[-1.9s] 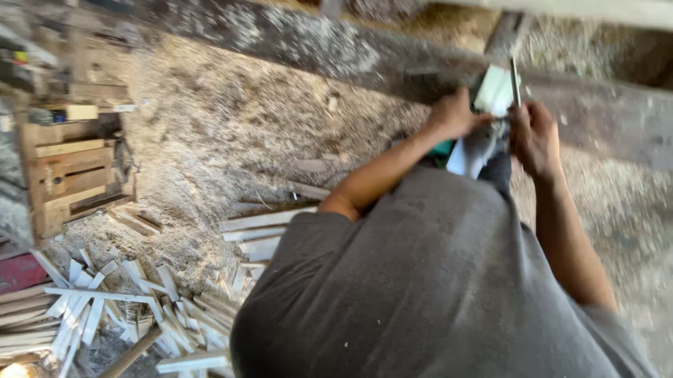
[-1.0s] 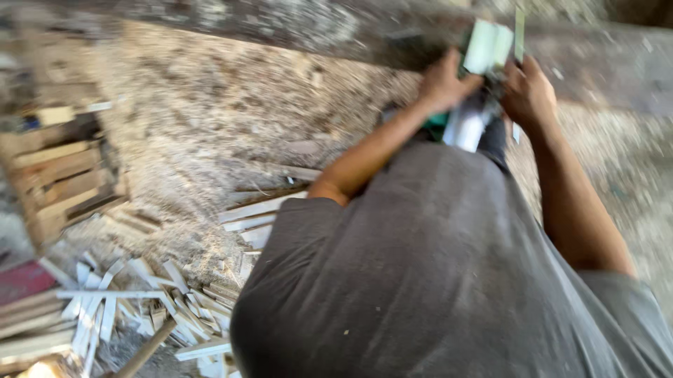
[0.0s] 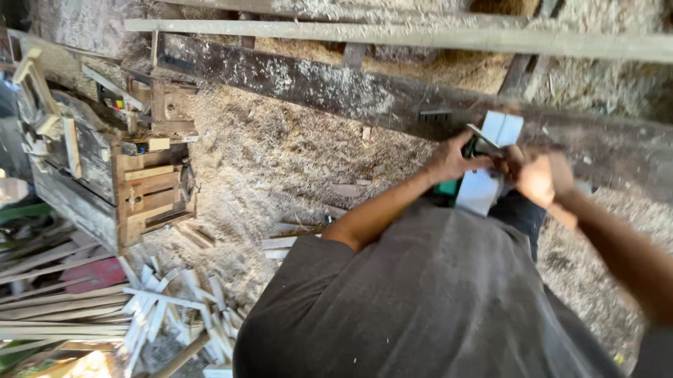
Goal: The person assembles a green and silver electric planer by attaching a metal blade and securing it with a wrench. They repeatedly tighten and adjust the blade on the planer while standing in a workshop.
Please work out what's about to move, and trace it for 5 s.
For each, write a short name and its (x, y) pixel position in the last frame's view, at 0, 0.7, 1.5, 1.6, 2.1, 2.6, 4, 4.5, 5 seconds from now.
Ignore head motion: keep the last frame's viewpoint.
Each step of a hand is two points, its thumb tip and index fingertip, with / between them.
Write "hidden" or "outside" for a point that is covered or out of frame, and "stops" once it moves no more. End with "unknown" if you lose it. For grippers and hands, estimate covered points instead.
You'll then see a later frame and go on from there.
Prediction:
metal T-handle socket wrench: (503, 151) (513, 162) (502, 138) (495, 137) (484, 146) (490, 123) (475, 135) (471, 140) (478, 138)
green and silver electric planer: (485, 166) (477, 174) (481, 167) (478, 166) (475, 161) (476, 166) (474, 164) (475, 162) (464, 169)
left hand: (499, 163)/(485, 111) (481, 164)/(479, 121) (494, 157)/(480, 107) (494, 161)/(474, 104) (480, 165)/(474, 104) (478, 148)/(481, 115) (480, 151)/(470, 109) (477, 153)/(481, 112) (460, 148)/(475, 107)
right hand: (505, 168)/(515, 156) (498, 152)/(505, 144) (494, 145)/(506, 146) (490, 144)/(499, 145) (465, 153)/(480, 145) (491, 135)/(488, 129) (466, 139)/(477, 137) (446, 152)/(465, 138) (492, 145)/(458, 153)

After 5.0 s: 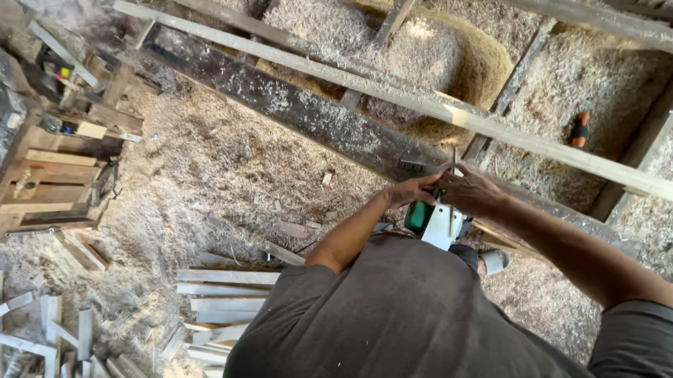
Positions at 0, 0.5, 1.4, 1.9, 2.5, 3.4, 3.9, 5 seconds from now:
metal T-handle socket wrench: (452, 191) (465, 204) (461, 202) (459, 208) (475, 202) (470, 211) (463, 211) (473, 210)
left hand: (446, 192)/(454, 166) (450, 204)/(454, 175) (457, 190)/(456, 168) (459, 191)/(464, 166) (463, 198)/(449, 167) (453, 202)/(445, 175) (453, 204)/(451, 177) (459, 201)/(450, 173)
right hand: (463, 199)/(434, 201) (463, 202)/(464, 201) (468, 201)/(454, 204) (455, 193)/(455, 194) (472, 203)/(474, 202) (471, 209)/(477, 208) (465, 217)/(459, 209) (470, 209)/(474, 206)

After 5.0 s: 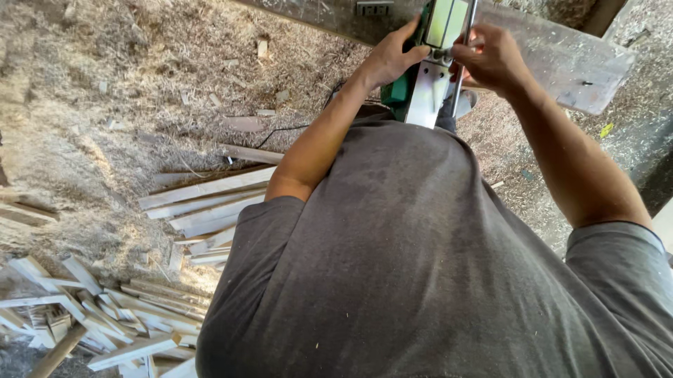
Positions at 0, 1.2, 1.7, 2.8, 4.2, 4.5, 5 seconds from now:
metal T-handle socket wrench: (461, 55) (513, 34) stops
green and silver electric planer: (431, 65) (416, 62) (414, 56) (422, 57) (432, 43) (437, 32) (433, 34)
left hand: (444, 45)/(426, 0) (425, 34)/outside (419, 37)/(405, 4) (425, 35)/(406, 4) (433, 13)/(425, 4) (435, 6)/(427, 4) (430, 7)/(422, 11)
right hand: (455, 51)/(458, 45) (423, 55)/(427, 55) (422, 49)/(426, 45) (429, 49)/(431, 41) (433, 35)/(439, 27) (440, 28)/(451, 17) (437, 26)/(442, 16)

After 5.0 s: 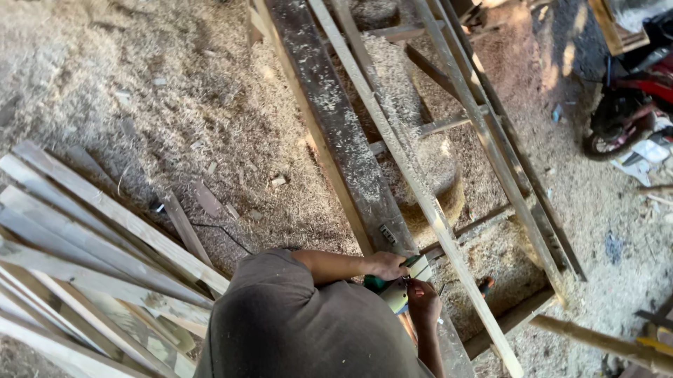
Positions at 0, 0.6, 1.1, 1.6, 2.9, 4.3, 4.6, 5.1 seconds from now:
green and silver electric planer: (402, 283) (392, 285) (387, 289) (395, 286) (395, 288) stops
right hand: (409, 282)/(412, 280) (405, 286)/(409, 287) (397, 289)/(399, 291) (405, 285)/(409, 288) (401, 285)/(406, 289) (406, 288)/(406, 287) (402, 292)/(407, 299) (397, 290)/(397, 293)

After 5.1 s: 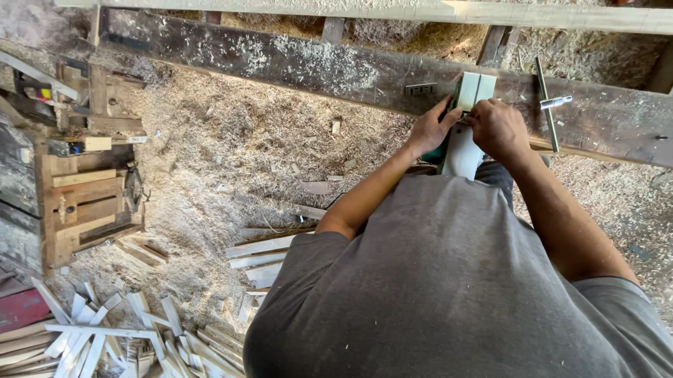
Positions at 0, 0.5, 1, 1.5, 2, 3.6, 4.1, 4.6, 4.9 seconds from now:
left hand: (468, 104)/(456, 85) (453, 113)/(449, 101) (452, 120)/(449, 109) (457, 113)/(452, 98) (457, 112)/(451, 99) (456, 115)/(457, 106) (453, 122)/(452, 122) (460, 109)/(454, 114) (459, 103)/(455, 109)
right hand: (471, 118)/(477, 119) (464, 132)/(469, 123) (470, 134)/(472, 122) (476, 122)/(475, 116) (466, 119)/(485, 127) unknown

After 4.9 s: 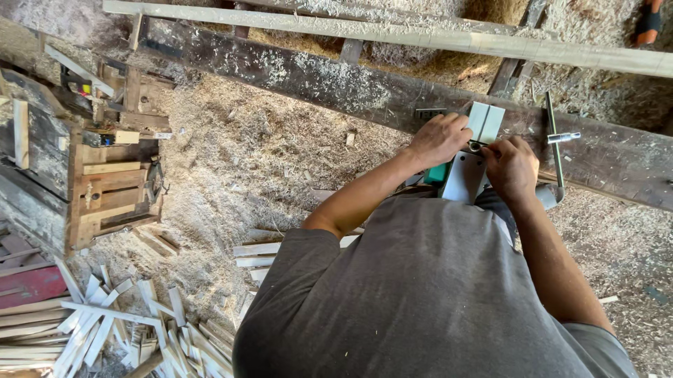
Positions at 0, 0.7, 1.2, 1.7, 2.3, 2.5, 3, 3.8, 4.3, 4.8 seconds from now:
green and silver electric planer: (471, 153) (471, 153) (471, 154) (470, 157) (470, 164) (468, 162) (468, 157) (467, 165) stops
left hand: (464, 134)/(460, 138) (467, 137)/(460, 140) (464, 139)/(460, 141) (464, 149)/(456, 148) (453, 156)/(452, 145) (457, 152)/(458, 146) (466, 150)/(464, 145) (447, 163)/(445, 142) (458, 180)/(455, 152) (458, 181)/(457, 148)
right hand: (484, 150)/(490, 151) (485, 151)/(488, 148) (483, 152)/(489, 151) (486, 160)/(489, 157) (503, 162)/(502, 154) (486, 162)/(496, 162) (483, 159)/(487, 157) (497, 164)/(487, 166) stops

